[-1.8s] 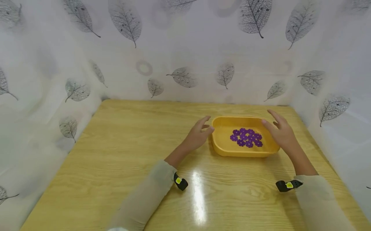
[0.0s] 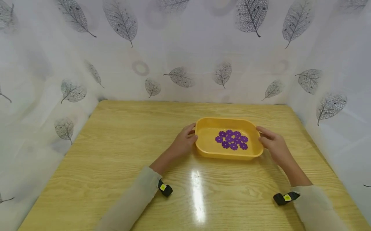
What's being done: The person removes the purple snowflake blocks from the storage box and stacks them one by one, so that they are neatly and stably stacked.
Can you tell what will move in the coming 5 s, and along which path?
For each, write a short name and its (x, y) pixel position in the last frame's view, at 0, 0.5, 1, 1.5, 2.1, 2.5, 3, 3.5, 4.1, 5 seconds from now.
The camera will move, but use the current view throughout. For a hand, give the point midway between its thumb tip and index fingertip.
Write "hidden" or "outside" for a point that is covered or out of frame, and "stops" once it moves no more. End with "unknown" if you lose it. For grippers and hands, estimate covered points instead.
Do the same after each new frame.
yellow plastic storage box: (228, 138) (209, 138) (194, 137) stops
purple snowflake block: (219, 139) (202, 139) (188, 139) stops
purple snowflake block: (225, 144) (208, 144) (194, 144) stops
purple snowflake block: (222, 134) (206, 134) (192, 134) stops
left hand: (196, 129) (178, 129) (163, 129) (162, 129) (162, 128) (175, 122) (188, 132) (188, 137) stops
right hand: (258, 131) (239, 131) (224, 130) (223, 127) stops

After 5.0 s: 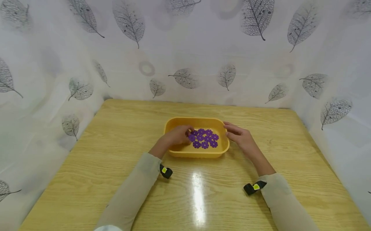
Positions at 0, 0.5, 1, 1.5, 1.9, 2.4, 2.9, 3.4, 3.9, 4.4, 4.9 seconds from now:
purple snowflake block: (192, 138) (191, 138) (192, 139) (192, 126) (175, 124) (156, 130) (145, 138) (144, 139) stops
left hand: (193, 137) (193, 139) (193, 140) (193, 129) (176, 127) (157, 131) (146, 139) (145, 141) (145, 141) (153, 133) (182, 131)

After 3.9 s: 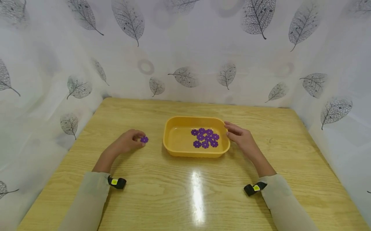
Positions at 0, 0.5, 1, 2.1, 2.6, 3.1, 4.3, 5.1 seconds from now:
purple snowflake block: (197, 144) (197, 144) (197, 144) (197, 144) (197, 145) (198, 145) (200, 141) (178, 128)
left hand: (145, 140) (153, 132) (182, 130) (197, 145) (197, 146) (196, 146) (201, 144) (178, 130)

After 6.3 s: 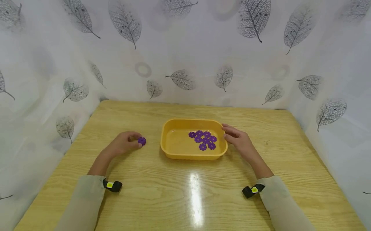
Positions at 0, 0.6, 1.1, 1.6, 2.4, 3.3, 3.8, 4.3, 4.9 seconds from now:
left hand: (141, 141) (141, 143) (141, 143) (141, 143) (147, 135) (190, 130) (192, 132) (192, 136) (192, 139)

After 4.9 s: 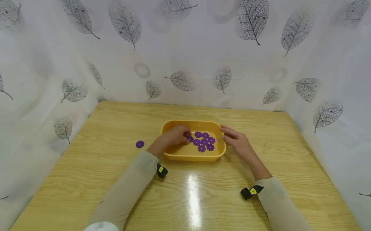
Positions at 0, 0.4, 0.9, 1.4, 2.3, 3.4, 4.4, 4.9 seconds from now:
purple snowflake block: (190, 139) (190, 139) (190, 137) (193, 133) (173, 127) (140, 138) (140, 143) (140, 143)
left hand: (191, 140) (191, 139) (192, 140) (195, 135) (174, 128) (140, 138) (139, 143) (139, 144)

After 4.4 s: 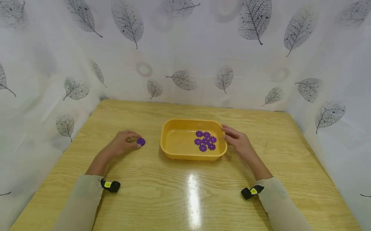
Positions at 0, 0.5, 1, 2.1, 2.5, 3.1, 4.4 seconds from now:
left hand: (141, 142) (141, 142) (141, 143) (140, 141) (146, 131) (179, 126) (198, 142)

